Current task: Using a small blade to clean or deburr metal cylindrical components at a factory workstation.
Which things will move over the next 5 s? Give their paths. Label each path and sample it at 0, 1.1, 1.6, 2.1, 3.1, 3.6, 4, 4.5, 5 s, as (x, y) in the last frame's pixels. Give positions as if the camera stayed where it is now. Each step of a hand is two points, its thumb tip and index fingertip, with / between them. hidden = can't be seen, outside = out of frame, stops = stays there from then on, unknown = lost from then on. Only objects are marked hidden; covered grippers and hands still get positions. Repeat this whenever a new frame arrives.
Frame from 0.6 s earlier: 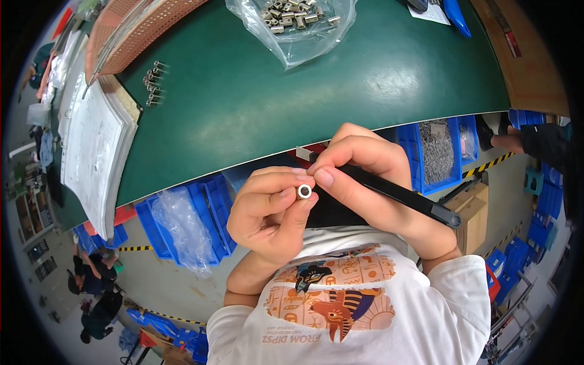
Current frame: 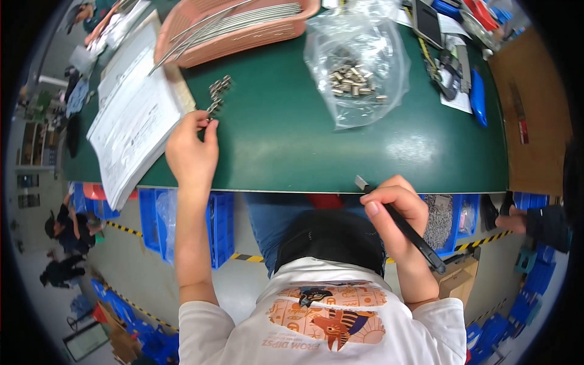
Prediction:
black utility knife: (402, 225) (396, 222) (392, 253) (390, 258) (390, 243) (393, 237) (391, 242) (395, 244) (393, 257)
small hollow metal cylinder: (209, 119) hidden (217, 102) stops
small hollow metal cylinder: hidden (300, 87) (334, 202) (345, 208) (349, 216) (355, 215) (356, 213) (355, 217) (345, 214)
left hand: (211, 121)/(205, 118) (308, 88)/(306, 83) (332, 210)/(331, 194) (338, 220)/(340, 201) (345, 228)/(346, 207) (348, 223)/(347, 208) (348, 221)/(351, 205) (342, 221)/(349, 208) (329, 216)/(341, 206)
right hand: (366, 205)/(366, 202) (390, 198)/(397, 185) (360, 233)/(370, 223) (364, 237)/(366, 231) (356, 218)/(366, 208) (351, 221)/(359, 202) (355, 218)/(368, 207) (358, 223)/(371, 209) (365, 240)/(372, 230)

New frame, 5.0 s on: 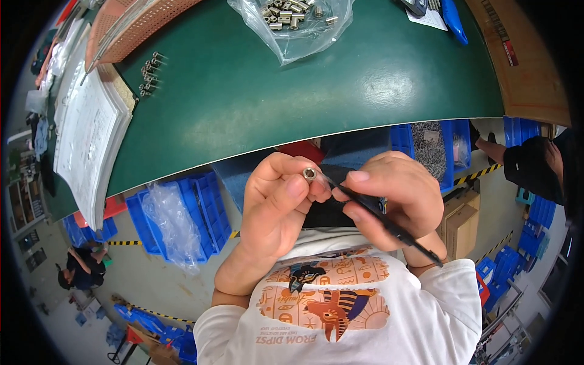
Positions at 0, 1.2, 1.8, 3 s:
left hand: (290, 181)/(301, 165) (297, 190)/(303, 178) (295, 192)/(301, 179) (287, 186)/(297, 175)
right hand: (341, 201)/(344, 189) (340, 206)/(346, 202) (346, 209)/(345, 200) (341, 210)/(345, 205)

